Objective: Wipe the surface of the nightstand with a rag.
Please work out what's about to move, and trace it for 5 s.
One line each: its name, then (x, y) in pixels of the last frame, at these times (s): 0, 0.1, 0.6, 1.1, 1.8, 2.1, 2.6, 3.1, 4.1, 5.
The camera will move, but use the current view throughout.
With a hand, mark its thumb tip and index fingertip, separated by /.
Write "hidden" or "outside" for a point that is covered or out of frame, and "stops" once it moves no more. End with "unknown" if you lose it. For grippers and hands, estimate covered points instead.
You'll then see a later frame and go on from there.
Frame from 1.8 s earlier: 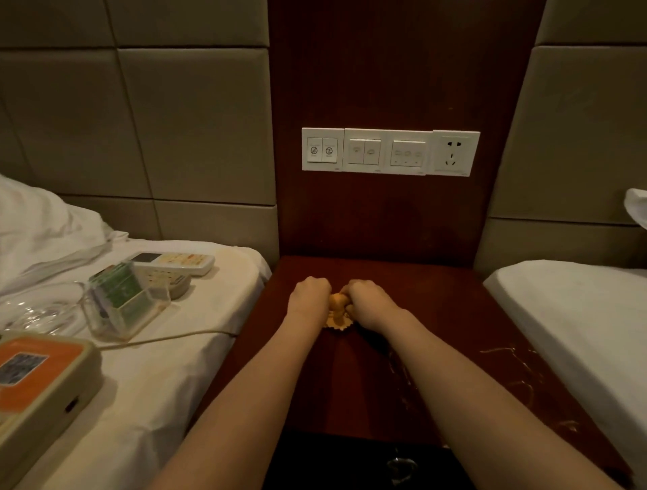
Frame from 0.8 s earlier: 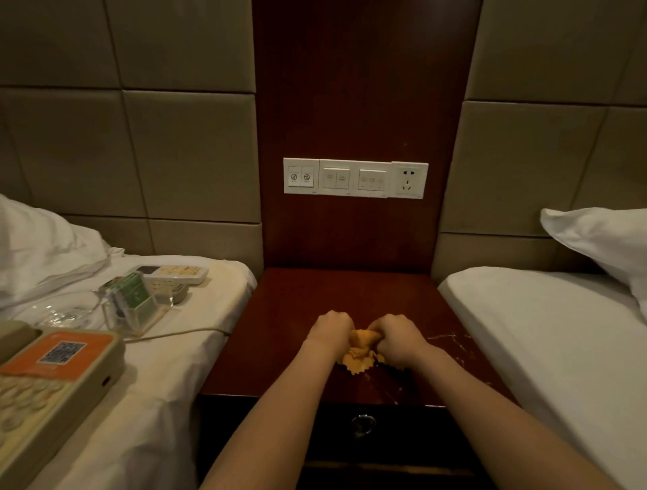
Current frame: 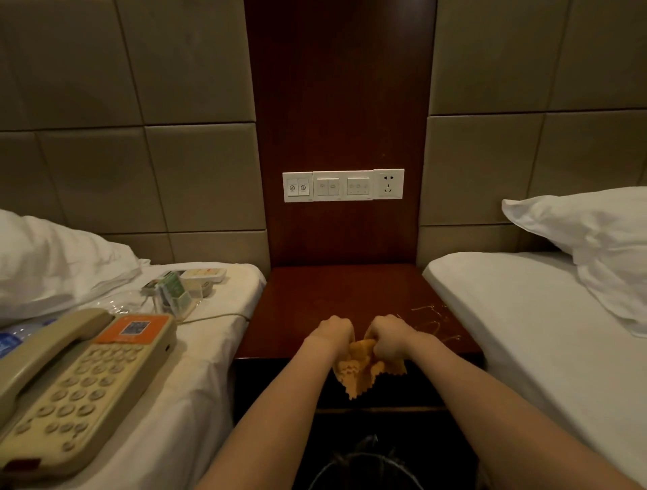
orange cleaning rag: (361, 366) (359, 375) (355, 325) (360, 291) (377, 264) (379, 263) (389, 278) (404, 307) (391, 375) (407, 289)
left hand: (344, 351)/(349, 346) (342, 360)/(345, 353) (336, 311)/(343, 306) (343, 289)/(346, 282) (361, 258)/(365, 255) (362, 257)/(367, 253) (371, 271)/(375, 269) (382, 297)/(392, 293) (375, 345)/(380, 348) (390, 285)/(390, 282)
right hand: (378, 351)/(375, 361) (374, 359)/(373, 368) (371, 313)/(357, 313) (374, 290)/(360, 288) (387, 263)/(375, 259) (389, 263)/(377, 258) (400, 278)/(388, 274) (421, 307)/(406, 304) (418, 366)/(404, 372) (418, 289)/(404, 286)

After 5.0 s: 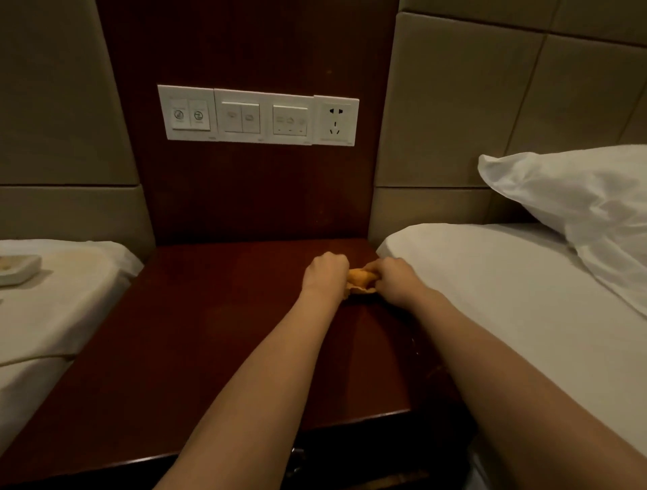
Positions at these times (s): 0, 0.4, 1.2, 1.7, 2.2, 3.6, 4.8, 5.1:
orange cleaning rag: (361, 281) (356, 250) (360, 249) (383, 283) (409, 339) (276, 395) outside outside
left hand: (337, 277)/(337, 272) (337, 245)/(338, 239) (342, 238)/(342, 237) (357, 270)/(359, 265) (374, 320)/(386, 319) (221, 381)/(263, 361) outside outside
right hand: (376, 280)/(356, 276) (367, 250)/(352, 247) (370, 254)/(362, 257) (395, 288)/(391, 292) (430, 344)/(413, 338) (311, 385)/(296, 386) outside outside

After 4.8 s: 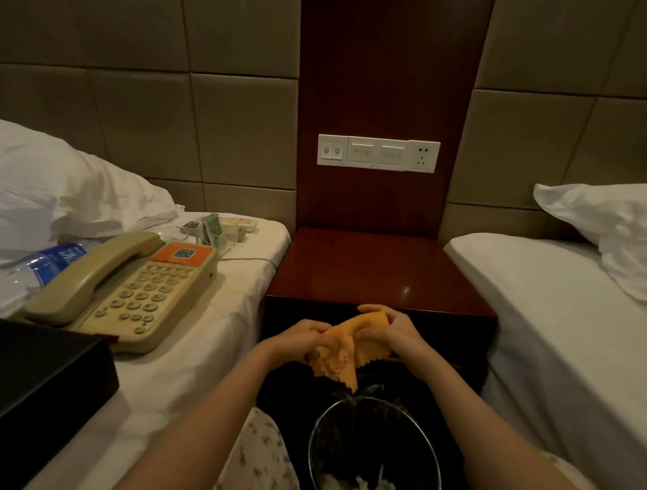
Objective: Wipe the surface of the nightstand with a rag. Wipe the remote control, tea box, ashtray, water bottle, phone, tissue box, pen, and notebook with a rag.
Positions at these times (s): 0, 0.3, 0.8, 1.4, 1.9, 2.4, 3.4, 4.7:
orange cleaning rag: (350, 347) (351, 320) (339, 286) (318, 239) (313, 233) (310, 236) (357, 238) (394, 359)
white remote control with screen: (237, 222) (237, 222) (237, 222) (237, 222) (237, 222) (232, 220) (325, 234) (370, 403)
left hand: (338, 345)/(345, 345) (342, 324)/(349, 324) (323, 287)/(310, 291) (292, 234)/(287, 230) (259, 228)/(263, 213) (256, 228)/(260, 223) (338, 269)/(351, 257) (371, 365)/(388, 386)
right hand: (350, 329)/(354, 309) (349, 308)/(340, 321) (316, 284)/(331, 292) (309, 228)/(318, 240) (305, 227)/(311, 233) (302, 229)/(309, 236) (348, 243)/(335, 241) (384, 359)/(388, 351)

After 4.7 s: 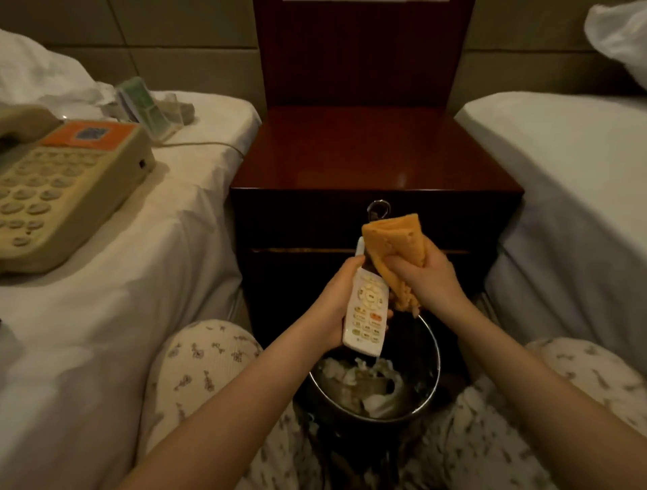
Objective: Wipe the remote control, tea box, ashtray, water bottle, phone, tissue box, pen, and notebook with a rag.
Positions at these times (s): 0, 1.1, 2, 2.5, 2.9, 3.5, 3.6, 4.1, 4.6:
orange cleaning rag: (395, 251) (379, 264) (401, 257) (371, 289) (369, 297) (376, 291) (369, 294) (382, 284) (418, 260)
white remote control with screen: (367, 301) (371, 330) (362, 303) (357, 313) (340, 307) (327, 298) (328, 296) (359, 323) (370, 323)
left hand: (368, 259)/(388, 281) (362, 280)/(385, 303) (347, 272)/(375, 289) (347, 273)/(368, 278) (325, 272)/(322, 272) (305, 283)/(323, 288) (311, 285)/(328, 283) (349, 285)/(368, 312) (394, 308)/(395, 314)
right hand: (383, 251)/(388, 241) (375, 263)/(374, 261) (399, 250)/(398, 253) (363, 281)/(360, 272) (360, 287)/(358, 283) (369, 281)/(370, 271) (357, 288)/(357, 274) (379, 275)/(370, 262) (414, 254)/(406, 254)

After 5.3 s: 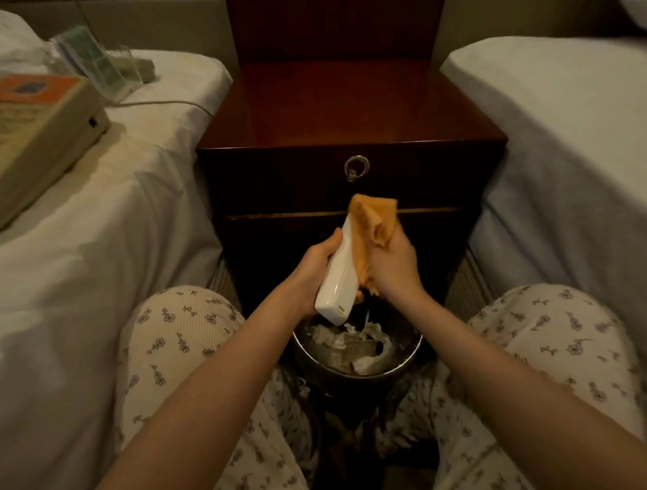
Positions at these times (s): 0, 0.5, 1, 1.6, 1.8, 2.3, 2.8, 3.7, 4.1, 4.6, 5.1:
orange cleaning rag: (371, 231) (346, 246) (329, 273) (361, 252) (344, 250) (367, 250) (383, 221) (376, 229) (365, 197) (328, 93) (246, 17)
white remote control with screen: (341, 273) (342, 297) (309, 242) (334, 273) (332, 279) (334, 268) (349, 290) (311, 232) (292, 175) (242, 60) outside
left hand: (344, 230)/(363, 258) (346, 247)/(364, 266) (306, 238)/(335, 252) (319, 244)/(341, 256) (323, 247)/(348, 260) (317, 247)/(339, 255) (344, 253)/(367, 278) (287, 202)/(321, 206) (264, 144)/(283, 153) (242, 37)/(201, 72) outside
right hand: (355, 226)/(357, 218) (340, 246)/(342, 239) (313, 276)/(317, 267) (352, 247)/(348, 246) (330, 255)/(333, 249) (358, 253)/(353, 253) (376, 225)/(392, 219) (366, 219)/(366, 205) (361, 182)/(355, 181) (281, 90)/(305, 70) outside/(229, 11)

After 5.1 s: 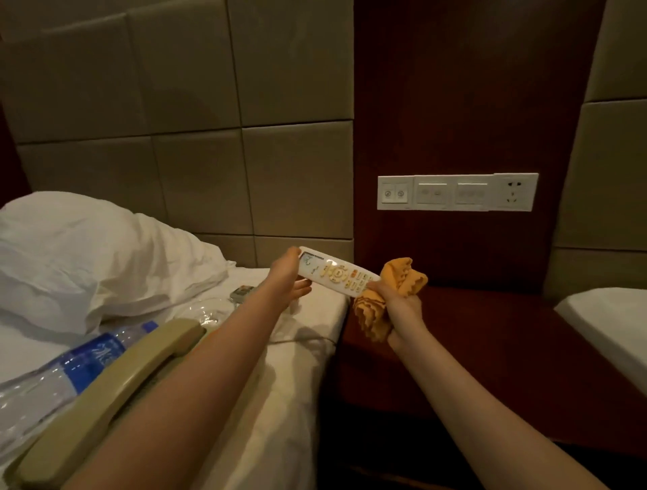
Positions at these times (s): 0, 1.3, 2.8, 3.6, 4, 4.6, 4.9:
orange cleaning rag: (389, 295) (316, 301) (514, 460) outside outside outside outside
white remote control with screen: (337, 273) (279, 283) (291, 295) stops
grey TV remote control: (243, 294) (243, 294) (465, 453) outside outside outside outside
left hand: (301, 254)/(309, 262) (254, 270)/(244, 285) (428, 392)/(461, 405) outside outside outside outside
right hand: (364, 284)/(374, 285) (299, 288)/(301, 298) (474, 430)/(472, 434) outside outside outside outside

